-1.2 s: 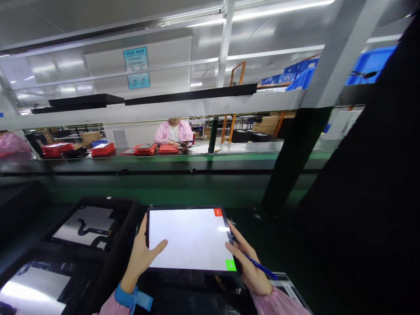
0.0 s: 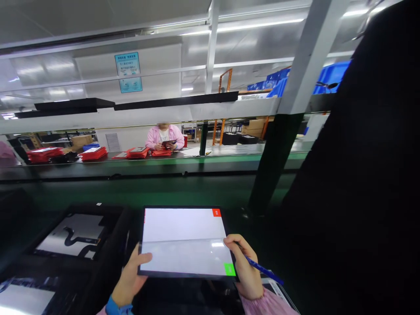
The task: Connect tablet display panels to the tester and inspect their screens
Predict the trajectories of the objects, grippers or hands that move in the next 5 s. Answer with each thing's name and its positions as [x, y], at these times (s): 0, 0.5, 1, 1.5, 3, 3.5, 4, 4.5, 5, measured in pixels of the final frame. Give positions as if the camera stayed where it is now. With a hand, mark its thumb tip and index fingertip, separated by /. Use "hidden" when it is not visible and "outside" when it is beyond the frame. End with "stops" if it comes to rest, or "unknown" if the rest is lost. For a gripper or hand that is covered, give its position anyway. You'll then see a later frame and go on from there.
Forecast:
tablet display panel: [187, 242] [179, 232] [185, 240] [186, 241] [181, 237] [184, 239] [182, 238] [181, 236] [176, 235]
blue pen: [264, 270] [254, 293] [258, 242] [236, 243] [237, 274] [195, 277] [183, 259] [187, 239] [179, 229]
left hand: [149, 249]/[149, 228] [148, 248]/[145, 231] [149, 248]/[147, 233] [140, 239]/[150, 234] [133, 232]/[154, 229] [140, 238]/[152, 231] [142, 238]/[150, 233] [144, 238]/[154, 233] [142, 234]/[150, 231]
right hand: [225, 239]/[228, 244] [231, 290]/[217, 284] [202, 220]/[191, 213] [214, 229]/[217, 232] [223, 248]/[224, 240] [191, 256]/[179, 253] [187, 250]/[170, 237] [189, 239]/[172, 226] [159, 242]/[145, 236]

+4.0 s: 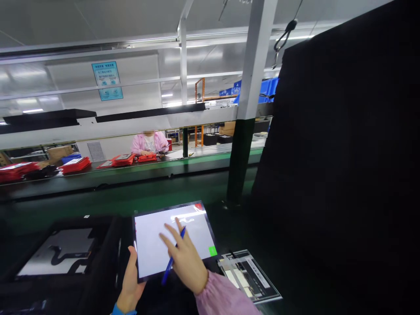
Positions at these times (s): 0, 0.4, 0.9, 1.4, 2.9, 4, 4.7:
tablet display panel: [173, 239] [171, 237] [167, 237] [167, 239] [163, 236] hidden [168, 234]
blue pen: [173, 256] [176, 238] [168, 230] [172, 232] [245, 273] stops
left hand: [134, 245]/[142, 240] [136, 244]/[146, 239] [134, 240]/[142, 238] [136, 245]/[143, 241] [142, 251]/[136, 241] unknown
right hand: [177, 248]/[160, 239] [178, 238]/[162, 228] [151, 246]/[137, 243] [178, 228]/[160, 219] [234, 260]/[229, 255] [234, 264]/[232, 258] [233, 265]/[232, 259]

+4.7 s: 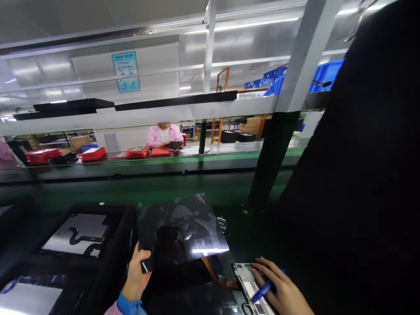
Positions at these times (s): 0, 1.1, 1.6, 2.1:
tablet display panel: [180, 230] hidden hidden [184, 299]

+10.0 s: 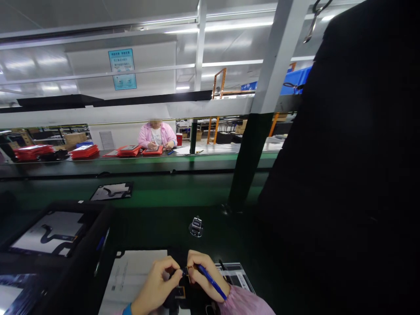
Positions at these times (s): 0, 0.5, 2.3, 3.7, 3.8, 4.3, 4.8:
tablet display panel: [139, 283] [139, 282] hidden [147, 258] [148, 257] [147, 256] [153, 250]
blue pen: [212, 281] [209, 284] [231, 287] [194, 278] [195, 280] [193, 279] [216, 268]
orange tester flex cable: [192, 278] [190, 279] [192, 266] [192, 266] [192, 266] [192, 266] hidden
right hand: [184, 268]/[196, 281] [183, 270]/[192, 282] [221, 265]/[217, 263] [184, 254]/[187, 232] [186, 263]/[188, 237] [182, 265]/[187, 234] [187, 238]/[198, 221]

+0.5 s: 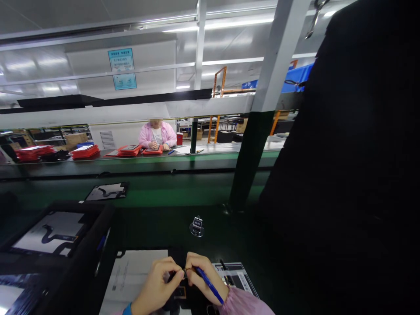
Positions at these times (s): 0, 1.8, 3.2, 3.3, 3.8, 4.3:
tablet display panel: [139, 283] hidden [147, 258] [148, 257] [147, 257] [153, 250]
blue pen: [209, 284] [232, 288] [195, 278] [195, 280] [194, 279] [217, 268]
orange tester flex cable: [190, 279] [193, 266] [193, 266] [193, 266] [193, 266] hidden
right hand: [184, 270]/[193, 282] [222, 266]/[218, 263] [184, 255]/[187, 232] [187, 263]/[188, 237] [182, 265]/[187, 234] [187, 238]/[198, 221]

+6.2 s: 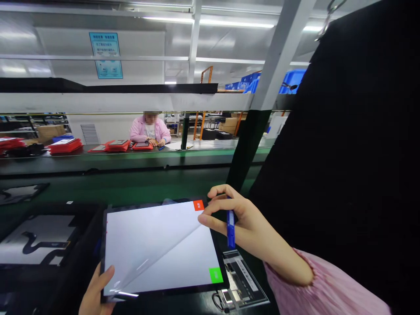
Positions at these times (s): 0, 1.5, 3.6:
blue pen: [230, 227] [175, 270] outside
right hand: [197, 216]/[201, 222] [170, 255]/[155, 244] outside

